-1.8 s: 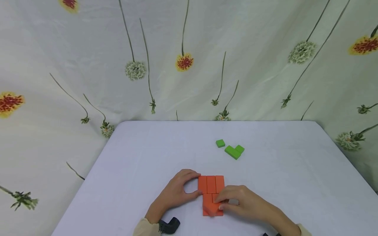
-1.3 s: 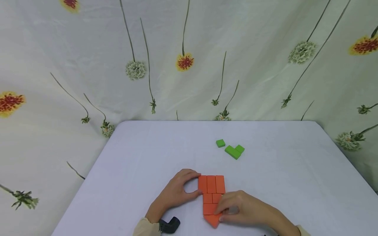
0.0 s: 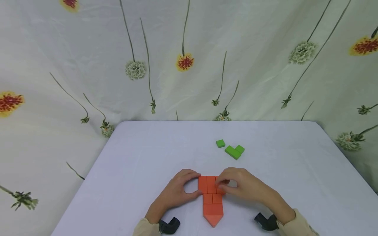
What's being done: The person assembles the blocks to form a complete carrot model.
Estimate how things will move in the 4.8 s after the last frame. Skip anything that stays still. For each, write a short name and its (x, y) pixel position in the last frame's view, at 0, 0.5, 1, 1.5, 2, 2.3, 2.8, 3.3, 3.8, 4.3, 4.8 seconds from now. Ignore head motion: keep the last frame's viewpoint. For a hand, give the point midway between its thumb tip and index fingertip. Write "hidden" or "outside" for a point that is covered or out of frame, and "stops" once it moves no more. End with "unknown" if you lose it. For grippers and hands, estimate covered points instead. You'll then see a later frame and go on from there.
green rectangular block: (233, 152) (233, 152) (233, 152) (233, 152) (232, 152) (232, 153) (231, 154) (226, 155) (217, 162) (210, 171) (210, 172)
right hand: (211, 186) (212, 168) (219, 158) (228, 156) (229, 157) (230, 156) (229, 156) (223, 157) (214, 163) (209, 170) (209, 171)

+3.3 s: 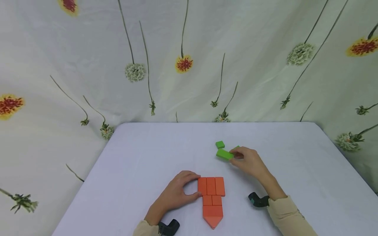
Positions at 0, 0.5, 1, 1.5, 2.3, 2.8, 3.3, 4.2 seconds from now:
green rectangular block: (225, 155) (216, 163) (210, 172) stops
small green square block: (238, 149) (238, 149) (238, 149) (238, 149) (238, 150) (238, 150) (238, 152) (223, 161)
right hand: (223, 158) (214, 164) (208, 171) (209, 172) (220, 156) (229, 152) (230, 152) (216, 163)

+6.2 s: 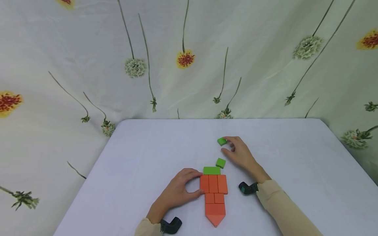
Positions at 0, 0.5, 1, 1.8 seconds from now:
small green square block: (222, 141) (222, 142) (221, 142) (214, 150)
right hand: (215, 144) (214, 144) (214, 144) (208, 151)

